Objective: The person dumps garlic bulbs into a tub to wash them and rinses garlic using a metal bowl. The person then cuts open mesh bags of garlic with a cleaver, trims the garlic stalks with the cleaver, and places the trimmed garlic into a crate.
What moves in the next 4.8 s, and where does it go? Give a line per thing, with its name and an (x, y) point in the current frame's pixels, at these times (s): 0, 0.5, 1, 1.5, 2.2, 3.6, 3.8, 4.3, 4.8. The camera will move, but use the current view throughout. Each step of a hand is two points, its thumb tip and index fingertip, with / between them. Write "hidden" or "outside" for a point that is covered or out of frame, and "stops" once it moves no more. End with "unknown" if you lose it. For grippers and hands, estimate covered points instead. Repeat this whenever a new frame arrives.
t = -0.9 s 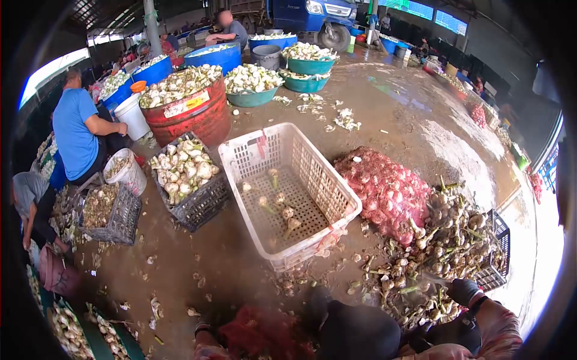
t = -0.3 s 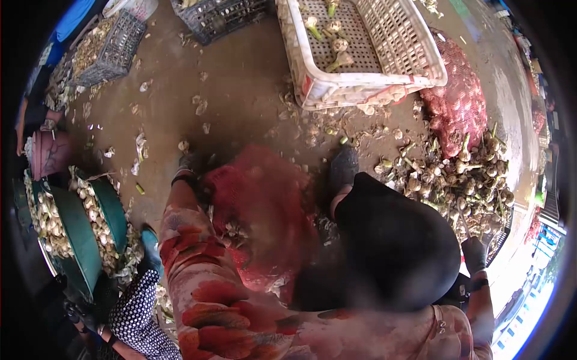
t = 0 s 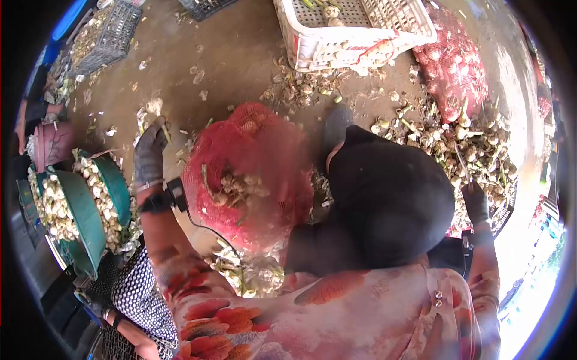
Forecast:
metal cleaver: (463, 164) (457, 171) (474, 182) (506, 180) (485, 177) (493, 191) (481, 187) (504, 186) (484, 201)
large white garlic bulb: hidden hidden hidden hidden (439, 150) (479, 201) (484, 197) (496, 189) (489, 186)
left hand: (153, 129)/(161, 120) (246, 162)/(251, 147) (262, 139)/(264, 103) (518, 159)/(502, 140) (444, 159)/(439, 145) (485, 200)/(485, 191) (477, 190)/(478, 182) (489, 203)/(492, 189) (486, 199)/(486, 192)
right hand: (464, 188)/(467, 190) (459, 194)/(462, 189) (471, 209)/(472, 208) (494, 202)/(490, 198) (480, 204)/(480, 199) (485, 216)/(486, 205) (478, 213)/(477, 210) (483, 201)/(482, 192) (484, 220)/(486, 214)

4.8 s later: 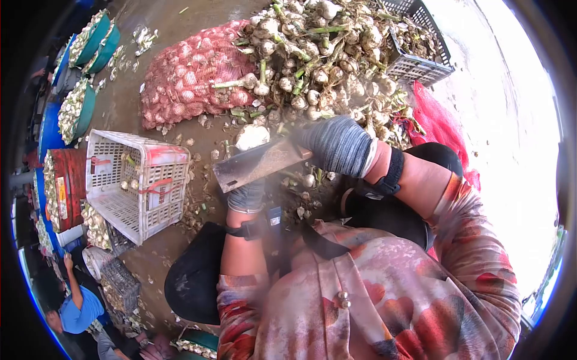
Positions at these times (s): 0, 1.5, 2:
metal cleaver: (260, 164) (270, 103) (324, 38)
left hand: (268, 149)/(270, 135) (251, 122)/(254, 115) (252, 143)/(246, 137)
right hand: (310, 148)/(303, 142) (304, 121)/(308, 111) (324, 83)/(333, 89)

